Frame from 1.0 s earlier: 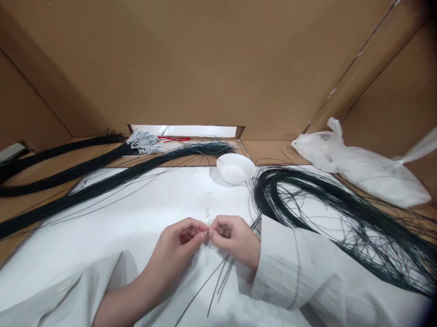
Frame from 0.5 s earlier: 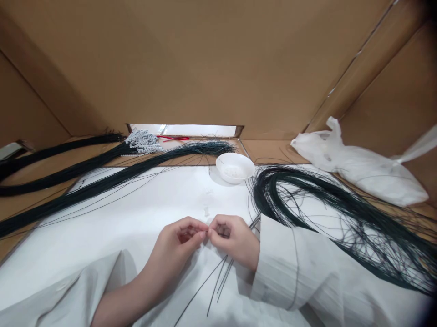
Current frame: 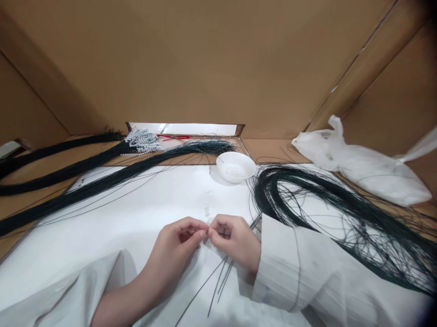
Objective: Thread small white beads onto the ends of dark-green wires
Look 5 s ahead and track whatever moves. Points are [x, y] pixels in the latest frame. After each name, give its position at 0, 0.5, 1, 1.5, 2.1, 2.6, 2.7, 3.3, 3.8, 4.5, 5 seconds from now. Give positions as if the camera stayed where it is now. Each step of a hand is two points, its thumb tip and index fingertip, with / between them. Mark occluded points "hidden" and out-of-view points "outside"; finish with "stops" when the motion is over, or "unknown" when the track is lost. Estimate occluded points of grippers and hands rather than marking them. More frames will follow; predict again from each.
small bunch of dark-green wires: [228, 261] [228, 261] [228, 262] [228, 263] [228, 261] [229, 257] [228, 256] [216, 277] [215, 294] hidden hidden
left hand: [207, 231]/[211, 232] [207, 230]/[211, 231] [207, 230]/[209, 229] [207, 230]/[210, 230] [205, 229]/[210, 231] [202, 221]/[206, 223] [199, 216]/[204, 218] [179, 193]/[184, 194] [175, 201]/[179, 197] [210, 199]/[213, 190] [204, 199]/[219, 193]
right hand: [210, 232]/[211, 239] [210, 232]/[211, 238] [211, 232]/[212, 239] [211, 233]/[212, 239] [210, 232]/[212, 239] [209, 226]/[208, 232] [207, 222]/[207, 227] [189, 198]/[183, 215] [192, 206]/[187, 228] unknown

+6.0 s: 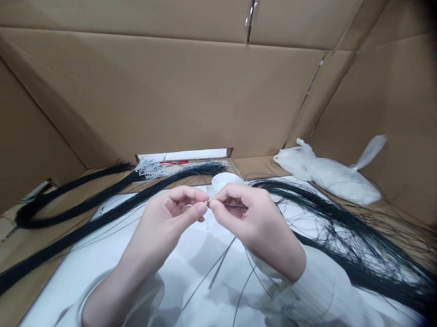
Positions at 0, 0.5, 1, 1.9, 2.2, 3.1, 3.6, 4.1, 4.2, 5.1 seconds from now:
small bunch of dark-green wires: [232, 242] [232, 242] [231, 243] [234, 241] [233, 241] [228, 249] [228, 250] [226, 251] [227, 251] [224, 254]
left hand: [207, 205]/[208, 201] [207, 204]/[206, 198] [207, 203]/[205, 197] [200, 203]/[206, 192] [199, 200]/[203, 194] [201, 231]/[203, 230] [206, 227]/[205, 232] [206, 228]/[206, 234] [205, 229]/[205, 233] [209, 235]/[207, 235]
right hand: [215, 206]/[214, 217] [216, 205]/[215, 216] [216, 202]/[214, 212] [209, 198]/[201, 200] [206, 199]/[201, 202] [211, 226]/[210, 227] [213, 226]/[211, 227] [212, 228]/[213, 227] [213, 229]/[214, 228] [209, 236]/[212, 235]

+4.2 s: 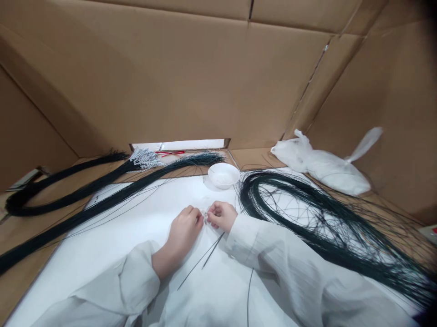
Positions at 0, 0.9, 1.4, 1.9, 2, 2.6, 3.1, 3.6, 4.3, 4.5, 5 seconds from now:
right hand: [208, 217]/[209, 216] [204, 223]/[207, 222] [205, 225]/[206, 223] [204, 225]/[206, 223] stops

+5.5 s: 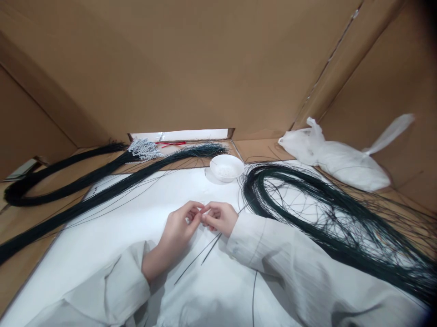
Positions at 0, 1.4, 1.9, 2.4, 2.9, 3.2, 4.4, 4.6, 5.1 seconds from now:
left hand: [201, 215]/[204, 210] [193, 202]/[196, 201] [198, 203]/[200, 201] [203, 206]/[205, 206] [204, 208]/[206, 207] [203, 209]/[206, 208] [200, 212]/[204, 211] [199, 213]/[203, 215] [201, 209]/[207, 206]
right hand: [202, 217]/[202, 216] [209, 205]/[211, 205] [206, 208]/[209, 208] [203, 212]/[205, 213] [204, 212]/[207, 212] [205, 214]/[207, 213] [204, 213]/[203, 211] [206, 214]/[205, 214] [210, 204]/[212, 204]

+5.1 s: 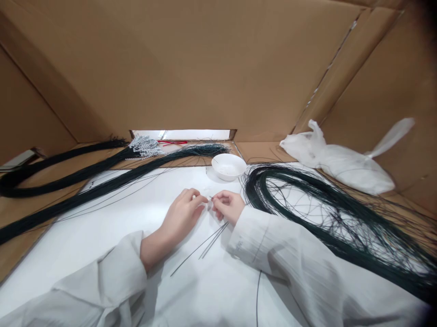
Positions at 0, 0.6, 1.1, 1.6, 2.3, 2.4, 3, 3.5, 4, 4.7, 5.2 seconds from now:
left hand: [202, 206]/[208, 203] [202, 202]/[206, 203] [197, 200]/[198, 199] [203, 203]/[206, 203] stops
right hand: [211, 201]/[213, 201] [210, 201]/[213, 202] [210, 204]/[213, 205] [207, 209]/[209, 210] stops

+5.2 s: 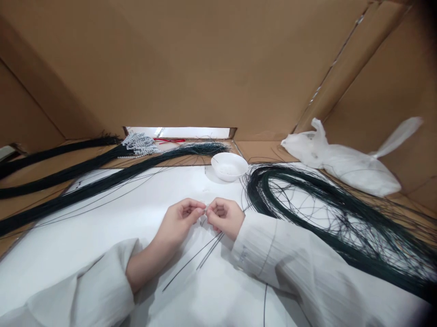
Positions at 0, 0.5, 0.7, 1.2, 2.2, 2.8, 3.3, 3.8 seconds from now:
left hand: [205, 210]/[205, 209] [206, 211]/[206, 210] [203, 210]/[206, 211] [201, 214]/[204, 214] [192, 205]/[196, 204] [197, 205]/[200, 206] [197, 206]/[201, 208] [194, 210]/[195, 213]
right hand: [206, 215]/[208, 215] [205, 214]/[208, 216] [205, 214]/[207, 216] [204, 217]/[204, 218] [210, 208]/[213, 207] stops

